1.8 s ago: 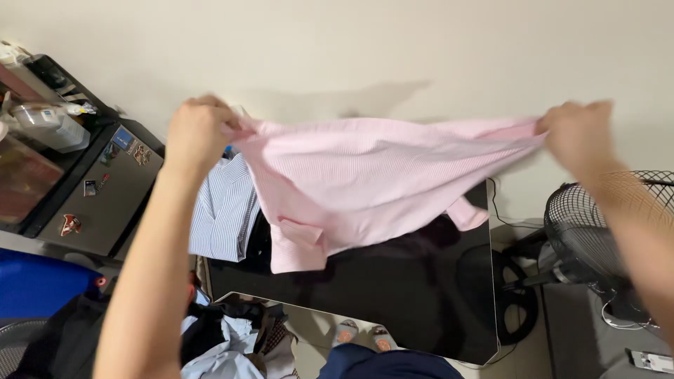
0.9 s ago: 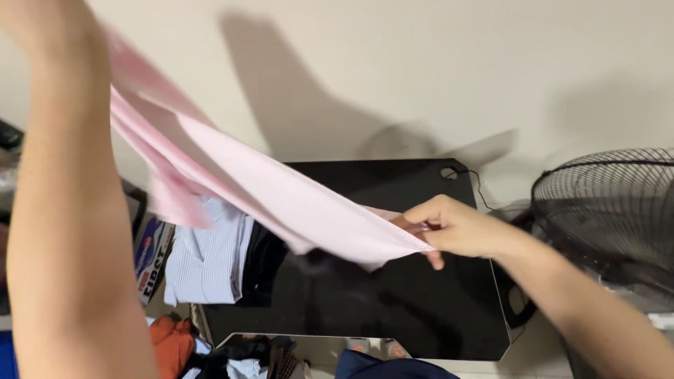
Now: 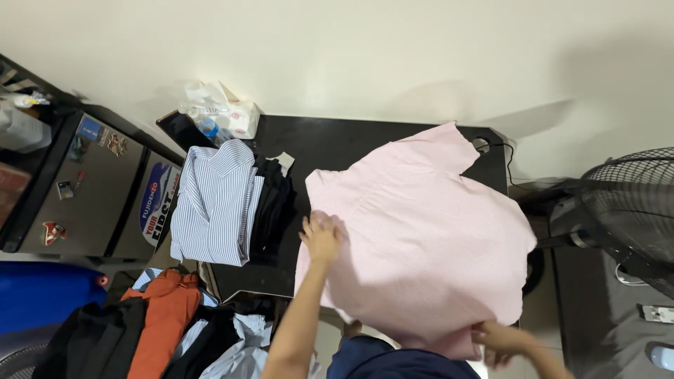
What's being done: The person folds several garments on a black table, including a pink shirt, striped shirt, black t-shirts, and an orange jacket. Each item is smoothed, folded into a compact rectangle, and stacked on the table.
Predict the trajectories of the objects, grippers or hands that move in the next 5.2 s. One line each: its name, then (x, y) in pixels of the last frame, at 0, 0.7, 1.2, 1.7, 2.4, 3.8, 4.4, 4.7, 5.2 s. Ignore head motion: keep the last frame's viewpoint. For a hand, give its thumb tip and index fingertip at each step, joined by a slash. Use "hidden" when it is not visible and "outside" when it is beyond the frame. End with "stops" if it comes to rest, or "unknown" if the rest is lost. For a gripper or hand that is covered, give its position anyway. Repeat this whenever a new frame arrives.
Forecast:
pink striped shirt: (416, 242) (381, 218) (389, 215) (391, 212) (384, 217) (395, 221) (395, 220) (394, 213) (397, 211)
left hand: (338, 229)/(330, 220) (313, 188)/(307, 174) (330, 203)/(323, 179) (317, 283)/(277, 281) (313, 286)/(301, 297) (316, 235)/(298, 233) (320, 231)/(318, 241) (320, 173)/(328, 176) (310, 206)/(307, 209)
right hand: (475, 334)/(480, 355) (384, 181)/(385, 158) (430, 173)/(434, 153) (464, 280)/(476, 280) (464, 285)/(469, 293) (472, 264)/(482, 262) (468, 256)/(479, 260) (502, 230)/(506, 235) (485, 268)/(490, 264)

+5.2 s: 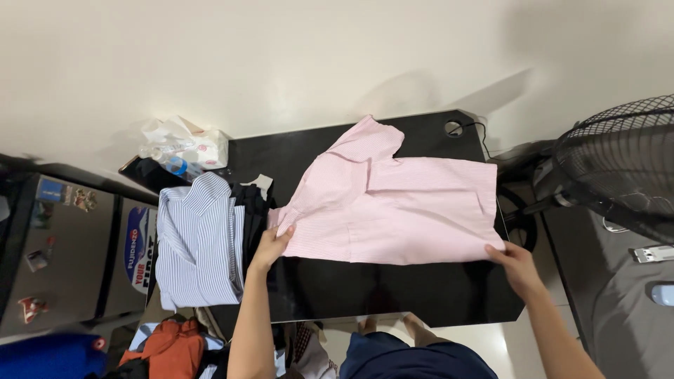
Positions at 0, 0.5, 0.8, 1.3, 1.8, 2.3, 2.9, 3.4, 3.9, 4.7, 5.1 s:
pink striped shirt: (388, 208) (389, 222) (390, 228) (389, 228) (385, 229) (393, 230) (392, 236) (385, 242) (398, 233) (388, 254) (391, 255)
left hand: (299, 223)/(297, 226) (290, 248)/(285, 238) (288, 246)/(290, 234) (333, 234)/(327, 212) (345, 258)/(321, 241) (343, 224)/(321, 208) (307, 290)/(318, 288) (337, 168)/(320, 155) (317, 151)/(316, 150) (348, 303)/(344, 297) (349, 283)/(339, 278)
right hand: (484, 248)/(488, 243) (489, 299)/(493, 300) (487, 304)/(494, 307) (424, 220)/(435, 200) (414, 195)/(417, 176) (414, 208)/(421, 199) (389, 292)/(382, 295) (450, 179)/(438, 157) (463, 183)/(461, 173) (488, 258)/(472, 254) (496, 258)/(481, 253)

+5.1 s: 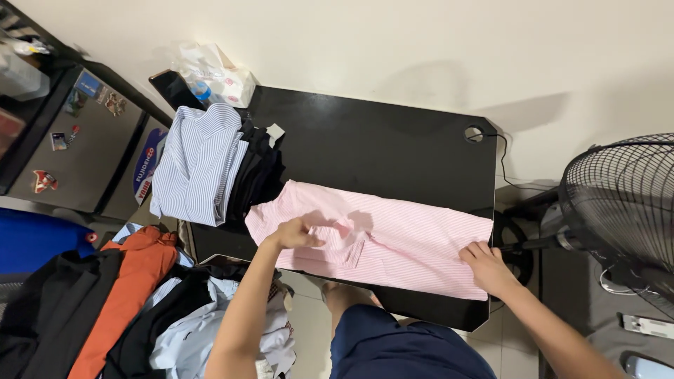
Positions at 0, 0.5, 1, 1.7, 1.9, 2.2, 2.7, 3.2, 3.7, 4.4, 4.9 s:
pink striped shirt: (374, 238) (356, 226) (267, 211) (211, 200) (229, 192) (272, 200) (262, 180) (253, 198) (253, 203) (222, 197) (214, 204)
left hand: (323, 244)/(316, 239) (324, 220)/(299, 193) (296, 212)/(295, 200) (284, 234)/(272, 208) (304, 223)/(296, 191) (369, 200)/(370, 199) (327, 199)/(324, 186) (292, 222)/(287, 217) (308, 198)/(311, 192) (286, 215)/(275, 199) (314, 242)/(311, 212)
right hand: (475, 271)/(462, 261) (447, 245)/(481, 247) (435, 215)/(459, 197) (345, 243)/(357, 222) (329, 285)/(346, 270) (355, 274)/(355, 272) (344, 271)/(340, 265) (315, 195)/(316, 189) (316, 198)/(318, 187) (362, 192)/(390, 185) (331, 240)/(339, 224)

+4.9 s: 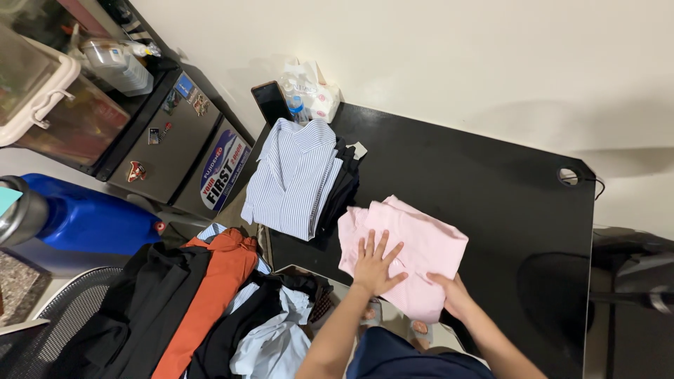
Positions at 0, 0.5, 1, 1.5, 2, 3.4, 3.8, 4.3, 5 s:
pink striped shirt: (405, 255) (485, 173) (426, 206) (357, 237) stops
blue striped shirt: (292, 179) (292, 179) (293, 178) (319, 175) (431, 194) (398, 273) stops
black t-shirt with neck logo: hidden hidden hidden (268, 202) (268, 202) (316, 170) (337, 112) (571, 127) (597, 161)
black collared shirt: hidden hidden hidden hidden hidden hidden (313, 175) (349, 150) (422, 189)
left hand: (406, 274)/(402, 242) (289, 217)/(261, 226) (278, 208)/(270, 219) (326, 177)/(310, 167) (416, 226)/(388, 224) (297, 204)/(315, 209) (319, 199)/(302, 220) (349, 173)/(329, 169) (393, 237)/(382, 232)
right hand: (427, 276)/(429, 258) (469, 176)/(491, 143) (396, 253)/(396, 230) (414, 211)/(397, 213) (445, 197)/(474, 182) (328, 227)/(312, 195) (365, 109)/(376, 110) (606, 114)/(605, 98) (630, 167)/(634, 145)

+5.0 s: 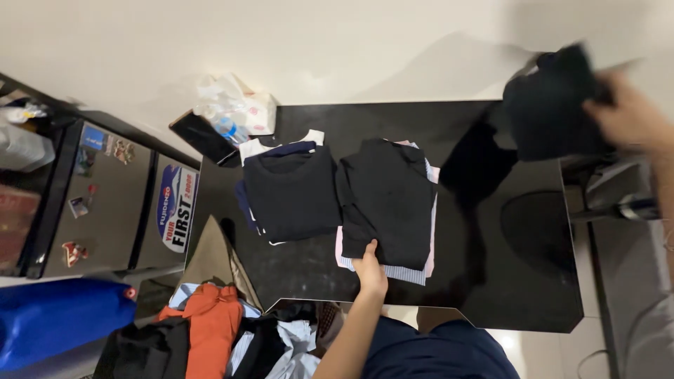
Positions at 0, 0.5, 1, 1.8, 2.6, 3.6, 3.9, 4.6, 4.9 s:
black t-shirt with neck logo: (555, 105) (482, 196) (481, 247) stops
black collared shirt: (388, 203) (357, 237) stops
plain black top: (293, 193) (290, 195) (371, 170) (488, 201) stops
black top with white stripe: hidden hidden (281, 203) (286, 199) (192, 201) (184, 277) (203, 254) (356, 189) (380, 215)
navy blue top: (290, 149) (290, 149) (290, 149) (290, 149) (290, 149) (301, 148) (391, 117) (387, 157) (387, 157)
left hand: (374, 241)/(363, 236) (297, 204)/(289, 231) (393, 162)/(376, 163) (290, 221)/(287, 226) (195, 215)/(165, 223) (179, 289)/(153, 293) (198, 267)/(175, 268) (347, 211)/(324, 201) (382, 245)/(369, 245)
right hand: (588, 104)/(588, 79) (488, 251)/(462, 229) (416, 229)/(419, 164) (495, 256)/(484, 219) (340, 205)/(333, 193) (313, 137)/(282, 127) (381, 113)/(387, 94) (451, 168)/(437, 164) (416, 194)/(433, 167)

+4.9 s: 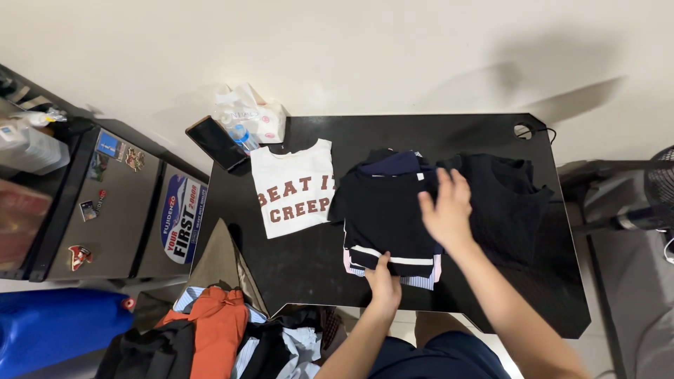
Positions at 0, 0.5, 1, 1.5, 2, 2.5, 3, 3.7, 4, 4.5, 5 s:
black t-shirt with neck logo: (486, 254) (486, 254) (486, 254) (486, 254) (486, 254) (486, 254) (486, 254) (428, 262) (381, 248) (349, 204) (327, 201)
plain black top: (500, 208) (500, 208) (500, 208) (496, 202) (630, 80) (501, 208) (494, 218) (449, 210) (403, 194) (347, 142) (328, 150)
black top with white stripe: (388, 219) (383, 220) (383, 220) (383, 220) (383, 220) (383, 220) (393, 215) (349, 200) (281, 208) (250, 229) (239, 230)
navy blue top: (395, 165) (395, 165) (395, 165) (395, 165) (395, 165) (395, 165) (394, 165) (364, 153) (298, 160) (256, 177) (249, 181)
white printed t-shirt: (295, 189) (295, 189) (292, 182) (445, 158) (526, 154) (449, 234) (470, 255) (410, 239) (360, 218) (314, 186) (300, 177)
left hand: (391, 247)/(377, 249) (295, 225)/(294, 234) (286, 174)/(282, 173) (425, 162)/(421, 136) (507, 169)/(496, 146) (470, 244)/(462, 250) (395, 256)/(375, 283) (334, 226)/(322, 236) (265, 234)/(258, 244) (240, 246)/(238, 264) (229, 253)/(225, 270)
right hand: (423, 195)/(440, 170) (407, 219)/(405, 194) (481, 257)/(467, 224) (481, 230)/(483, 213) (652, 66)/(658, 65) (491, 244)/(494, 233) (516, 218)/(558, 213) (454, 229)/(455, 213) (407, 212)/(408, 203) (355, 163)/(355, 138) (328, 165)/(335, 152)

